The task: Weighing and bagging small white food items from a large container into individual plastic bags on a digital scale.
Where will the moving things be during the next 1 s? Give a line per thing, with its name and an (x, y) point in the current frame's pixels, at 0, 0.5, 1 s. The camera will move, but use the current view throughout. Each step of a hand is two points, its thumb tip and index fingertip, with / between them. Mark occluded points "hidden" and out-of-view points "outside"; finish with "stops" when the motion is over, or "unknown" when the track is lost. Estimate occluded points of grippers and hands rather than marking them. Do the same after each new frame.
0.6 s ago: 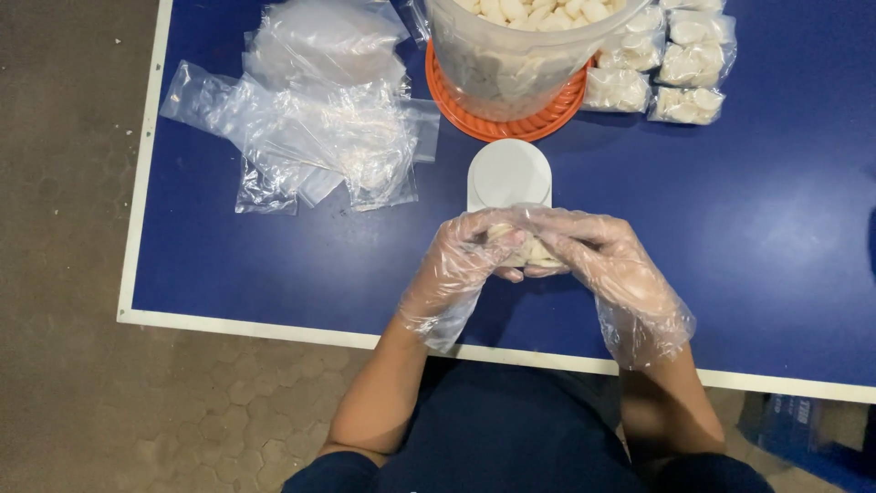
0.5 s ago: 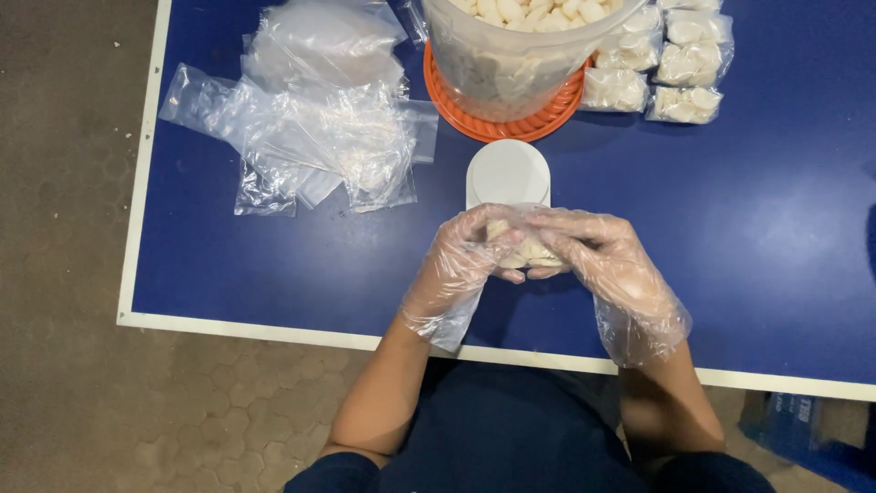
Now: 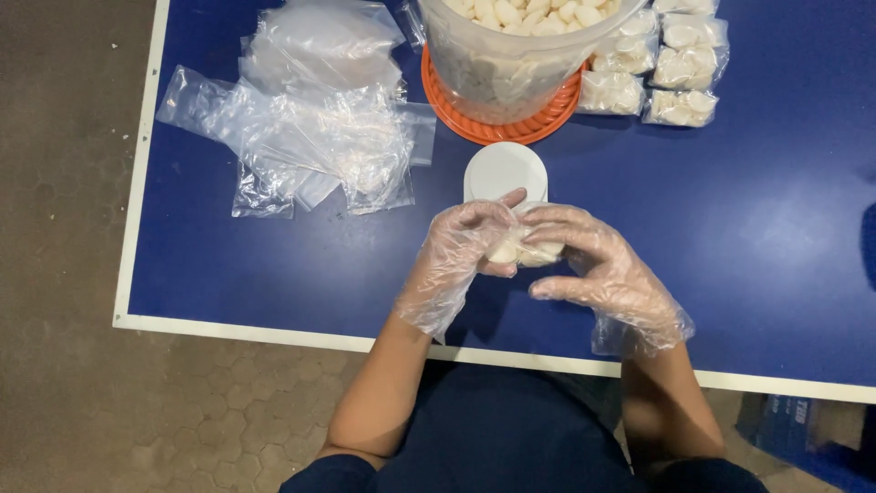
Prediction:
small plastic bag of white food pieces: (524, 245) (547, 226) (608, 151)
left hand: (525, 235)/(515, 224) (553, 242)/(543, 212) (501, 213)/(489, 185)
right hand: (532, 283)/(525, 244) (545, 243)/(554, 204) (619, 155)/(641, 127)

